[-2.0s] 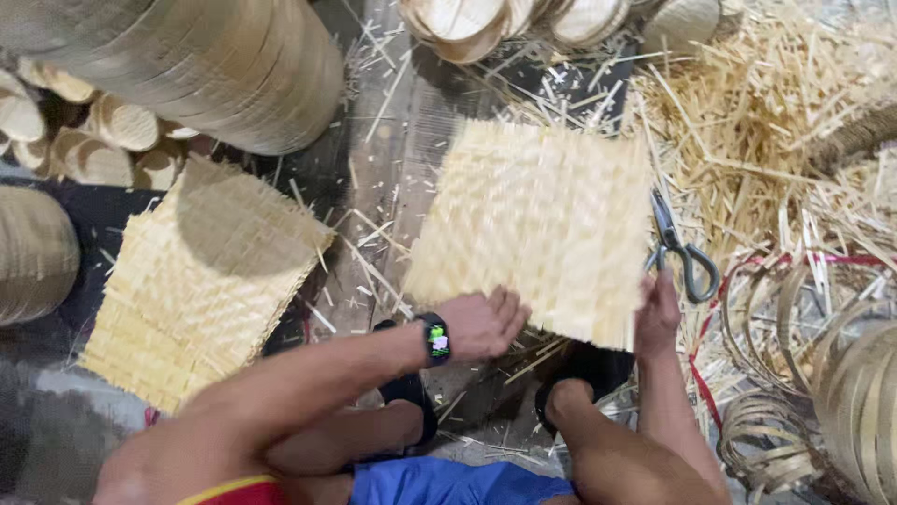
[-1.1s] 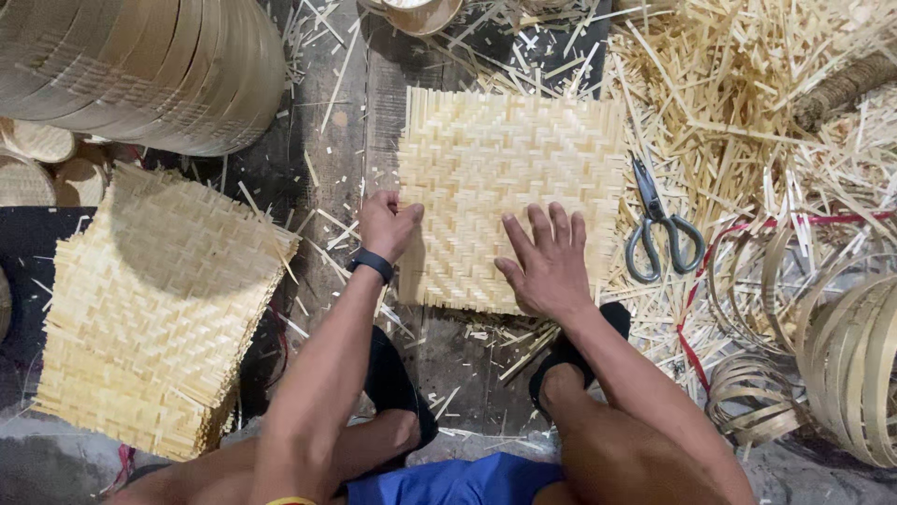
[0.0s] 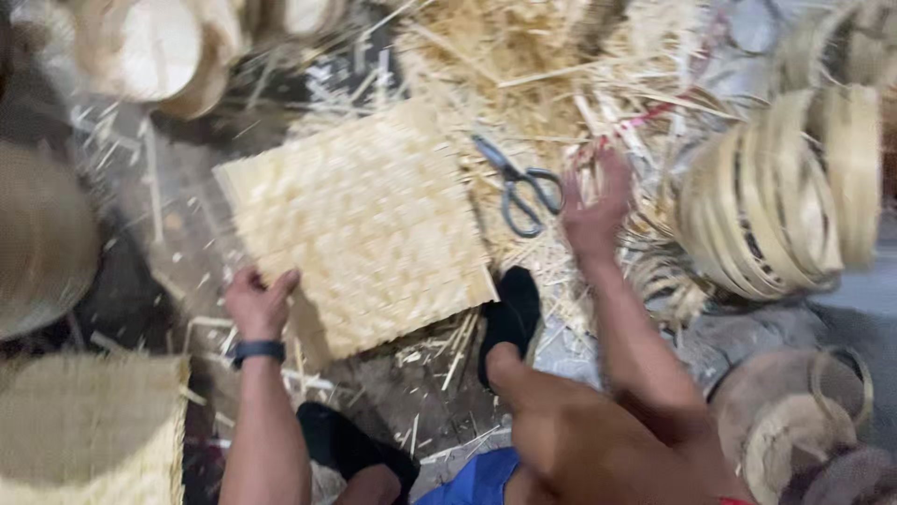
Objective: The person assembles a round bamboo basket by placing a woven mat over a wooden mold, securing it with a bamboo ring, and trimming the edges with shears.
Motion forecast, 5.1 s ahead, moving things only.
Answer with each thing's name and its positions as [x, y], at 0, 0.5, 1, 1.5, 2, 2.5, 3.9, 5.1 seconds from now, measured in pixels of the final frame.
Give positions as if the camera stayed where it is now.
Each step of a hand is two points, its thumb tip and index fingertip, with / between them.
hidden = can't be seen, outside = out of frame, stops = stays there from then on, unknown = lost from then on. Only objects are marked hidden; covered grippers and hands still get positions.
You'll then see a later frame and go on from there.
bamboo ring: hidden outside outside [518, 385] [359, 400] [371, 398] [356, 240] [359, 231]
left hand: [295, 274]/[268, 280] [285, 267]/[253, 264] [299, 255]/[208, 230] [266, 176]/[327, 194] [189, 241]/[211, 297] [220, 243]/[232, 286] [285, 274]/[275, 269] [292, 266]/[286, 264]
right hand: [568, 178]/[600, 152] [877, 210]/[881, 202] outside [654, 65]/[594, 78] [545, 64]/[538, 128] [506, 124]/[535, 159] [451, 197]/[451, 177] [447, 190]/[454, 181]

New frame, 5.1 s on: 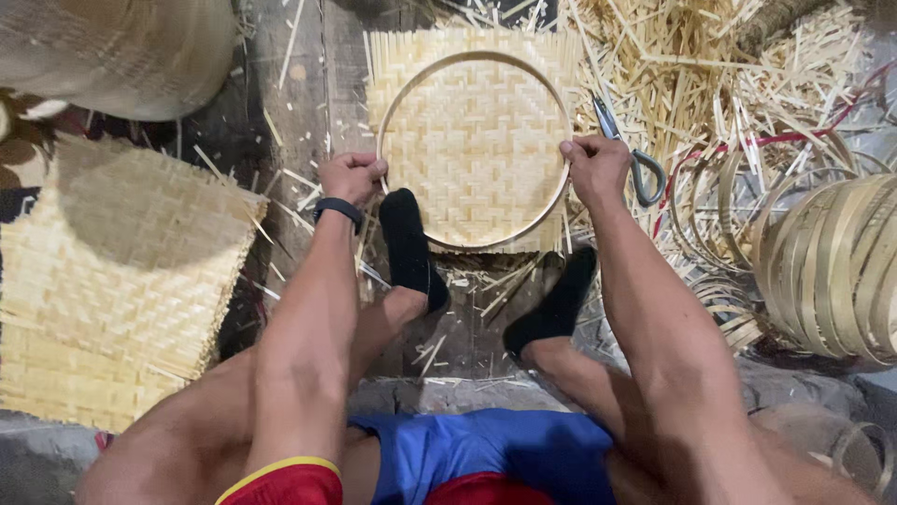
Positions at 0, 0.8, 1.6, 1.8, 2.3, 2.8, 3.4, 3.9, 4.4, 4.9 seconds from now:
woven bamboo mat: [474, 143] [480, 138] [475, 155] [474, 149] [467, 159] [460, 171] [460, 171] [462, 123] [463, 199] [468, 202]
round wooden mold: hidden hidden hidden hidden hidden hidden hidden [459, 138] [461, 205] [464, 206]
bamboo ring: [475, 149] [482, 146] [475, 148] [474, 143] [467, 158] [460, 173] [460, 173] [462, 120] [463, 200] [467, 202]
left hand: [384, 164]/[379, 160] [469, 67]/[467, 43] [458, 69]/[441, 94] [455, 63]/[442, 86] [411, 83]/[405, 112] [575, 294]/[587, 279] [415, 137]/[393, 123] [328, 143]/[338, 131] [396, 198]/[386, 187] [402, 198]/[376, 186]
right hand: [566, 146]/[574, 142] [431, 254]/[434, 199] [498, 53]/[506, 79] [533, 68]/[529, 95] [528, 84]/[526, 115] [671, 126]/[690, 142] [558, 195]/[564, 188] [567, 143]/[555, 138] [524, 191]/[531, 192] [551, 188]/[556, 191]

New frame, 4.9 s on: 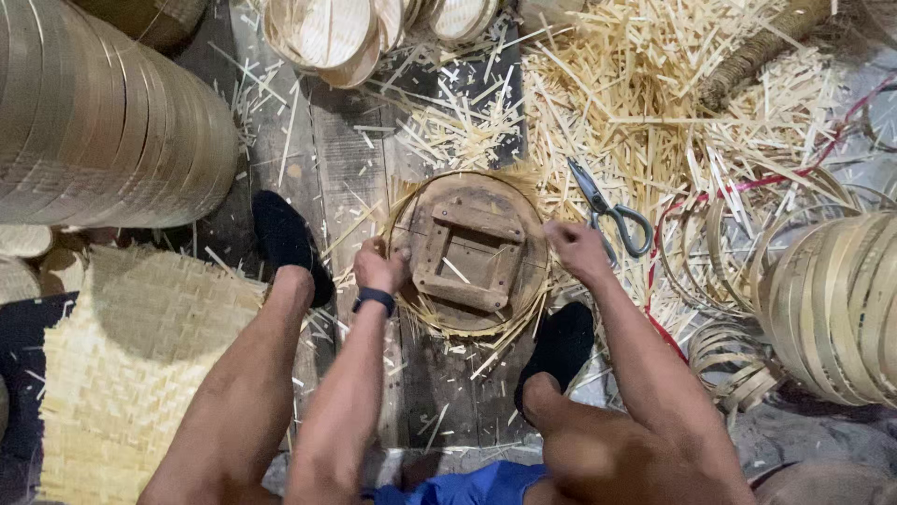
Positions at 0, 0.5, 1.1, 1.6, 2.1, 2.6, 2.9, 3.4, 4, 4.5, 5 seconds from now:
metal shears: [605, 208] [596, 228] [556, 230] [571, 228] [571, 224] [563, 221] [540, 211] [551, 215] [554, 224] stops
left hand: [404, 253]/[379, 242] [506, 222]/[433, 202] [510, 252]/[481, 207] [504, 275]/[493, 219] [483, 296]/[505, 244] [510, 271]/[466, 230] [509, 275]/[470, 233] [489, 305]/[475, 246] [459, 323]/[478, 268] [495, 276]/[454, 218] [494, 290]/[481, 223]
right hand: [551, 231]/[557, 232] [595, 275]/[604, 260] [566, 246]/[587, 239] [572, 244]/[595, 248] [583, 233]/[600, 227] [571, 239]/[594, 225] [558, 226]/[576, 225] [571, 232]/[582, 227] [561, 247]/[584, 228] [559, 238]/[579, 219] [555, 242]/[584, 226]

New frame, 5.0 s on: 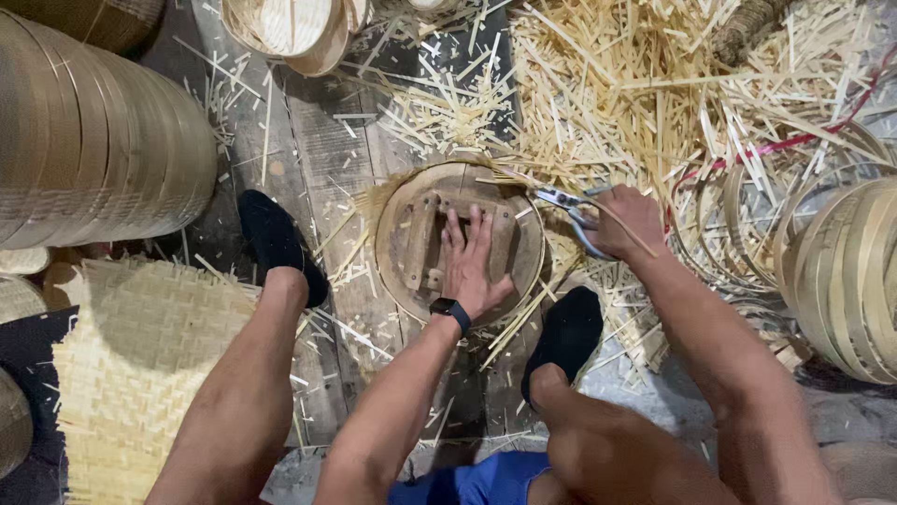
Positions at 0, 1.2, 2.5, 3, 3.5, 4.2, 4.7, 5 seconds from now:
woven bamboo mat: [460, 244] [448, 245] [463, 247] [462, 250] [456, 254] [457, 265] [457, 264] [447, 264]
round wooden mold: [460, 244] [450, 244] [464, 246] [463, 244] [457, 246] [491, 242] [481, 254] [454, 260]
bamboo ring: [460, 244] [448, 245] [463, 247] [462, 250] [456, 254] [457, 265] [457, 264] [447, 264]
metal shears: [568, 203] [542, 195] [555, 207] [562, 204] [558, 197] [615, 189] stops
thin bamboo strip: hidden [560, 328] [560, 328] [560, 328] [560, 328] [560, 328] [558, 334] [628, 197]
left hand: [506, 279]/[486, 211] [516, 245]/[453, 216] [501, 313]/[489, 246] [474, 328]/[487, 260] [446, 331]/[480, 274] [501, 192]/[493, 185] [471, 172]/[462, 164] [382, 216]/[376, 216]
right hand: [571, 221]/[604, 201] [558, 214]/[588, 209] [580, 224]/[597, 223] [578, 213]/[600, 216] [569, 215]/[587, 210] [527, 254]/[532, 257] [526, 319]/[551, 318] [632, 218]/[621, 218]

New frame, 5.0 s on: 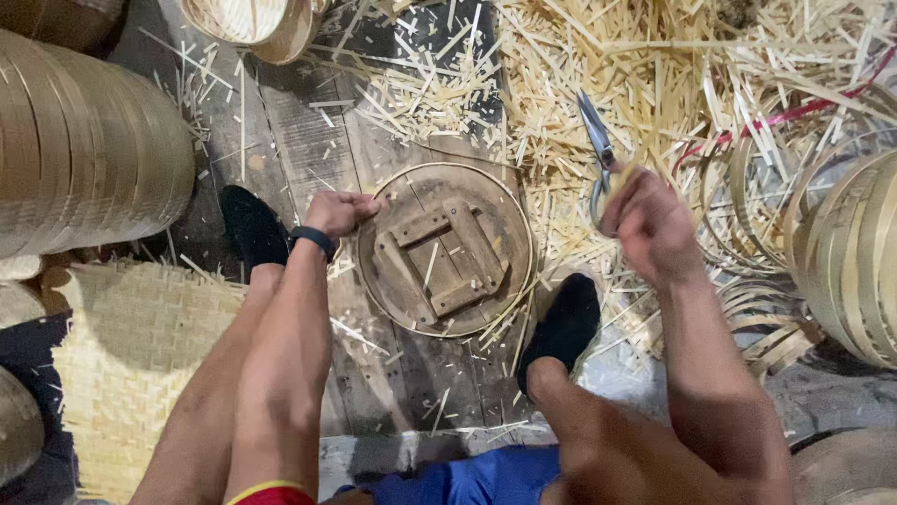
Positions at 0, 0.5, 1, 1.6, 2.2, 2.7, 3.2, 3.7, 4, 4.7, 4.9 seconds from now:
woven bamboo mat: [446, 250] [450, 243] [462, 206] [461, 208] [458, 173] [371, 167] [446, 198] [438, 150] [176, 2] outside outside
round wooden mold: [446, 250] [447, 246] [457, 214] [457, 216] [482, 241] [513, 223] [466, 219] [423, 216] stops
bamboo ring: [446, 250] [450, 243] [462, 206] [461, 208] [462, 176] [371, 167] [446, 198] [438, 150] [176, 2] outside outside
left hand: [376, 203]/[371, 203] [376, 273]/[370, 280] [419, 272]/[412, 281] [415, 265]/[411, 261] [411, 259]/[385, 214] [224, 155]/[253, 175] [371, 154]/[351, 142] [467, 263]/[478, 225] [173, 202]/[161, 151] outside outside
right hand: [633, 199]/[622, 198] [531, 267]/[533, 260] [545, 239]/[547, 231] [538, 232]/[554, 213] [550, 204]/[503, 181] [564, 227]/[519, 218] [552, 278]/[550, 277] [548, 270]/[552, 278] [545, 262]/[548, 268] [547, 258]/[549, 263] [548, 256]/[548, 261]

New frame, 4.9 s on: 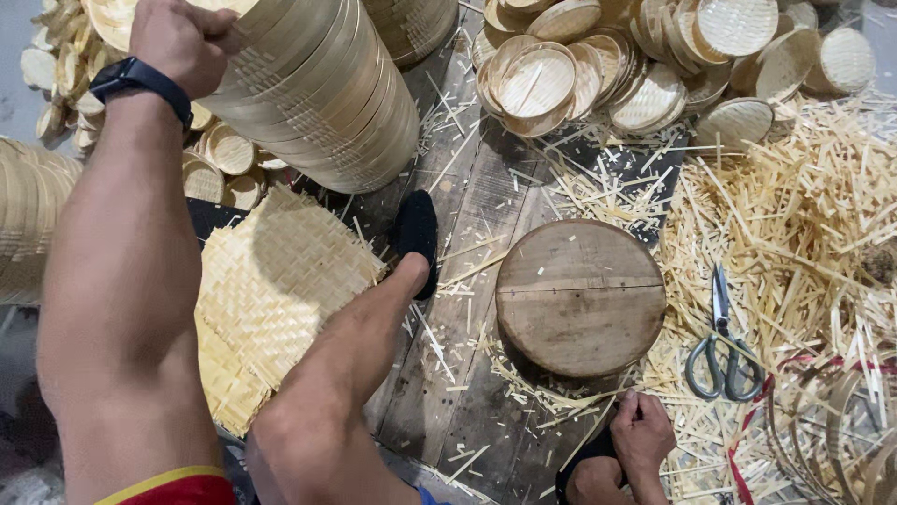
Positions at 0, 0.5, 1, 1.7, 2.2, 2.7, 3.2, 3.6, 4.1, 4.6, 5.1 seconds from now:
woven bamboo mat: [196, 7] [181, 42] hidden hidden hidden hidden hidden hidden hidden hidden hidden
bamboo ring: [196, 7] [181, 42] hidden hidden hidden hidden hidden hidden hidden hidden hidden
woven bamboo mat: [280, 281] [280, 281] [290, 249] [268, 267] [554, 284] [599, 330] [596, 317] [649, 349] [600, 312] [574, 315] [568, 302]
left hand: [219, 41]/[224, 29] [341, 264]/[318, 211] [295, 303]/[296, 294] [243, 290]/[241, 295] [477, 386]/[482, 365] [529, 333]/[514, 314] [509, 296]/[499, 288] [602, 405]/[606, 395] [517, 295]/[507, 284] [504, 290]/[489, 279] [506, 282]/[487, 267]
right hand: [631, 391]/[625, 397] [634, 392]/[628, 398] [637, 389]/[629, 393] [640, 388]/[633, 392] [661, 395]/[651, 394] [657, 375]/[662, 368] [600, 366]/[632, 338] [579, 370]/[597, 336] [576, 360]/[597, 328] [752, 407]/[796, 402] outside

